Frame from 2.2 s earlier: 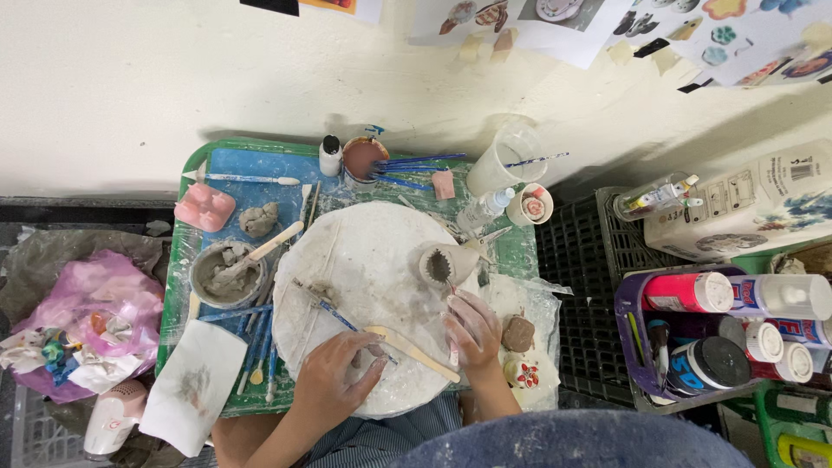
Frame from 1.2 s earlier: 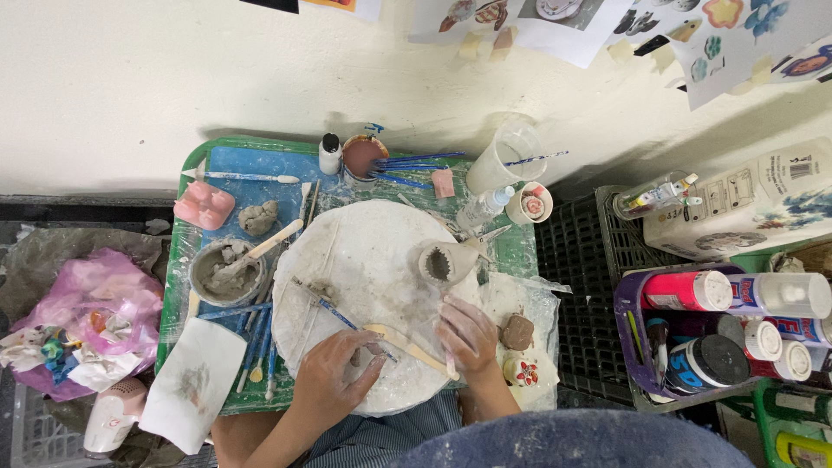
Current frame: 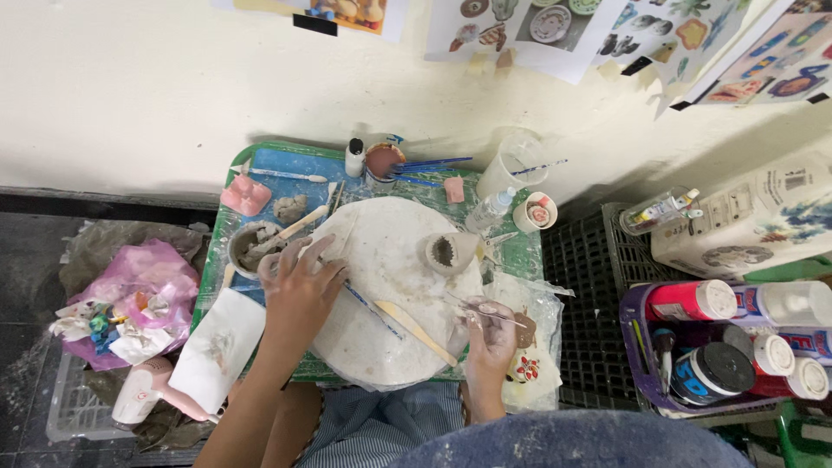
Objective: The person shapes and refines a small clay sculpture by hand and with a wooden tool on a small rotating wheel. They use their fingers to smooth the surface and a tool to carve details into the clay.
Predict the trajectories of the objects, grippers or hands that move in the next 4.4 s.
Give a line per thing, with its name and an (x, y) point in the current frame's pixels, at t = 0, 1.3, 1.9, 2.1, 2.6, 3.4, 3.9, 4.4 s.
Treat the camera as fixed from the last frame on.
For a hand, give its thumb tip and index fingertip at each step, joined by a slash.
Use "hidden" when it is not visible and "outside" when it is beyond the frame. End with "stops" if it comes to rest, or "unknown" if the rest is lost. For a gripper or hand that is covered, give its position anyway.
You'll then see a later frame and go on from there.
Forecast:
pink tweezers: (491, 315) (481, 310) (456, 281) (446, 277) (439, 271) stops
left hand: (341, 280)/(337, 268) (391, 343)/(394, 315) (299, 284)/(309, 272) (321, 279)/(325, 264) (322, 277)/(330, 260) stops
right hand: (471, 315)/(479, 307) (475, 301)/(483, 295) (454, 277)/(451, 272) (445, 278)/(442, 272) (437, 274)/(437, 267) (432, 268)/(431, 266) stops

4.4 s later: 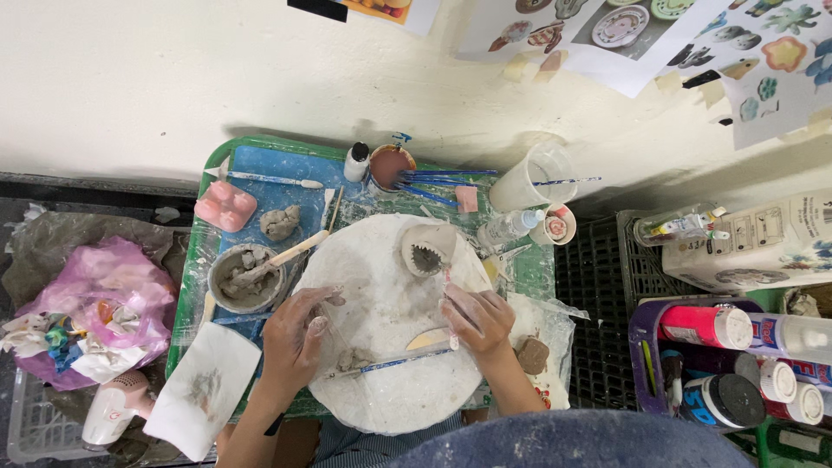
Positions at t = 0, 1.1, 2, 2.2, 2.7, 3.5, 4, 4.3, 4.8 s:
pink tweezers: (450, 306) (445, 390) (436, 340) stops
thin blue paintbrush: (390, 363) (390, 363) (390, 363) (365, 369) (606, 318) (660, 229) (636, 247) (647, 254) (625, 290)
left hand: (327, 315)/(333, 290) (397, 415)/(397, 400) (313, 298)/(303, 274) (299, 299)/(295, 280) (348, 302)/(339, 275) (343, 305)/(318, 259) stops
right hand: (443, 301)/(444, 304) (438, 400)/(450, 391) (423, 343)/(448, 308) (359, 337)/(366, 307) (590, 320)/(576, 314) (635, 215)/(631, 210) (598, 219)/(599, 225) (615, 231)/(616, 235) (596, 274)/(602, 265)

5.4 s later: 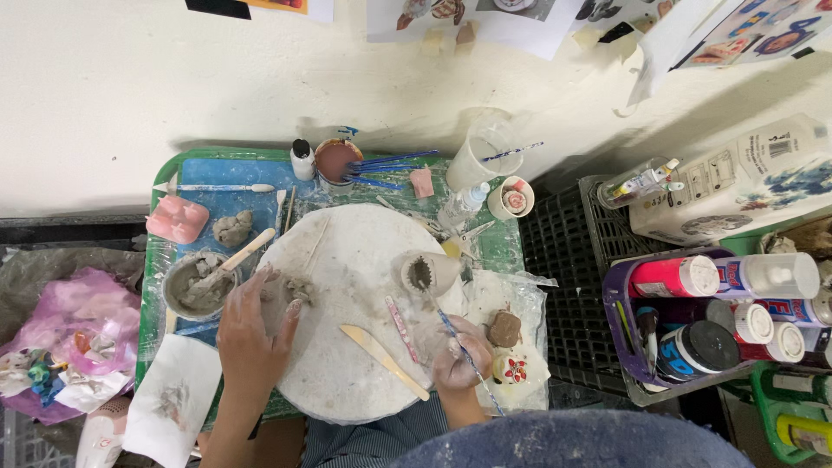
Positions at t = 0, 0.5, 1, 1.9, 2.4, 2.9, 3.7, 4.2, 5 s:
right hand: (452, 340)/(466, 336) (454, 348)/(468, 342) (455, 348)/(467, 342) (456, 346)/(468, 340) (458, 346)/(468, 339) (457, 342)/(467, 336) (463, 348)/(473, 342) (457, 337)/(467, 329) (463, 353)/(474, 345)

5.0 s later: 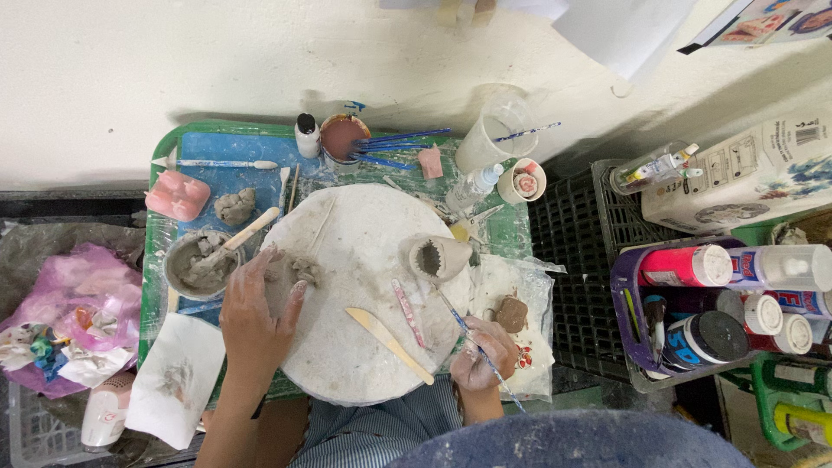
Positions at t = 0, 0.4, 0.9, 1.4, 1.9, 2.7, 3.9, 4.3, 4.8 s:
pink tweezers: (410, 315) (410, 315) (394, 318) (467, 339) (461, 271) (457, 256) (462, 246) (464, 247) (485, 277)
thin blue paintbrush: (480, 347) (496, 346) (290, 318) (317, 286) (329, 279) (330, 277) (330, 279) (329, 280) (308, 248)
left hand: (301, 287)/(269, 251) (299, 280)/(272, 247) (311, 329)/(314, 313) (302, 312)/(299, 301) (303, 318)/(300, 306) (303, 316)/(299, 304) (304, 316)/(300, 305) (303, 316)/(299, 304) (286, 289)/(280, 281)
right hand: (471, 338)/(482, 330) (474, 340)/(483, 333) (387, 350)/(401, 326) (453, 349)/(452, 328) (448, 279)/(451, 267) (445, 257)/(449, 252) (448, 245)/(449, 242) (456, 247)/(455, 242) (476, 274)/(475, 270)

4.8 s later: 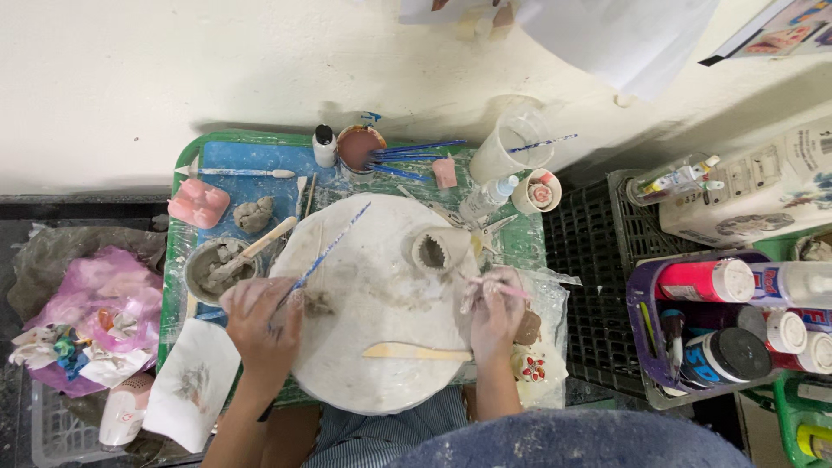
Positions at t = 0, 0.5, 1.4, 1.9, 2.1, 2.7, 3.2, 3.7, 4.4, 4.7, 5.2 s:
pink tweezers: (498, 287) (493, 361) (500, 357) (506, 353) (502, 350) (526, 348) (494, 353) (471, 337) (464, 343) (441, 352) (455, 337)
thin blue paintbrush: (322, 256) (385, 319) (391, 325) (391, 324) (390, 324) (390, 321) (363, 344) (304, 317) (269, 326) (256, 333) (327, 409)
left hand: (300, 296)/(295, 288) (348, 341)/(345, 326) (351, 340)/(347, 324) (351, 340)/(347, 324) (351, 340)/(347, 324) (350, 338)/(346, 325) (328, 359)/(332, 352) (283, 339)/(288, 332) (278, 332)/(283, 324) (281, 339)/(292, 331) (332, 379)/(339, 371)
right hand: (489, 284)/(488, 279) (457, 333)/(470, 323) (461, 320)/(469, 310) (472, 319)/(480, 312) (471, 322)/(477, 313) (499, 318)/(504, 302) (469, 324)/(486, 313) (456, 313)/(465, 297) (469, 308)/(473, 298) (451, 313)/(453, 303) (460, 301)/(463, 285)

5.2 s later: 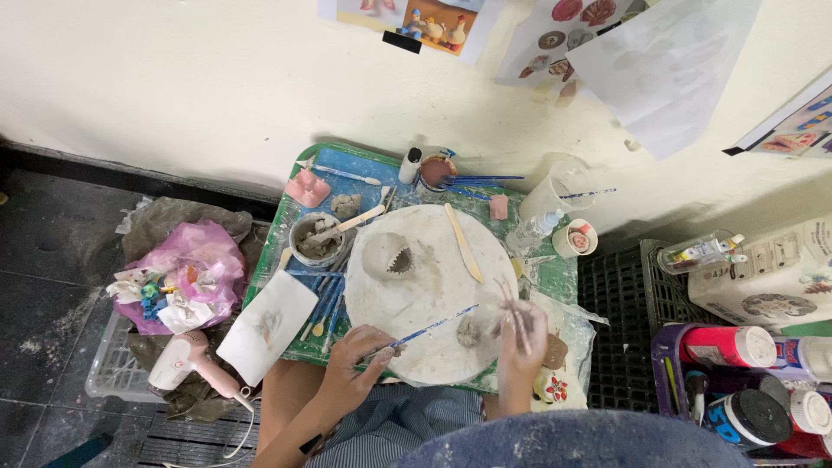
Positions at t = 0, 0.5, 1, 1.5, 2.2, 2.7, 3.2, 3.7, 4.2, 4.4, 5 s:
pink tweezers: (516, 319) (433, 350) (420, 327) (434, 266) stops
thin blue paintbrush: (419, 334) (394, 355) (539, 354) (437, 377) (437, 377) (437, 377) (425, 357) (551, 343) (587, 316) (577, 324) (577, 322)
left hand: (387, 353)/(394, 349) (375, 363)/(382, 360) (412, 343)/(408, 314) (415, 348)/(414, 315) (386, 295)/(386, 262) (388, 266)/(396, 244) (349, 287)/(360, 265) (408, 340)/(412, 310) (422, 346)/(426, 310) stops
right hand: (507, 319)/(511, 306) (431, 351)/(438, 327) (537, 361)/(534, 348) (481, 362)/(493, 326) (477, 384)/(486, 366) (456, 379)/(466, 362) (428, 353)/(430, 337) (525, 335)/(531, 327) (554, 316)/(570, 307) (545, 322)/(562, 315) (548, 322)/(564, 311)

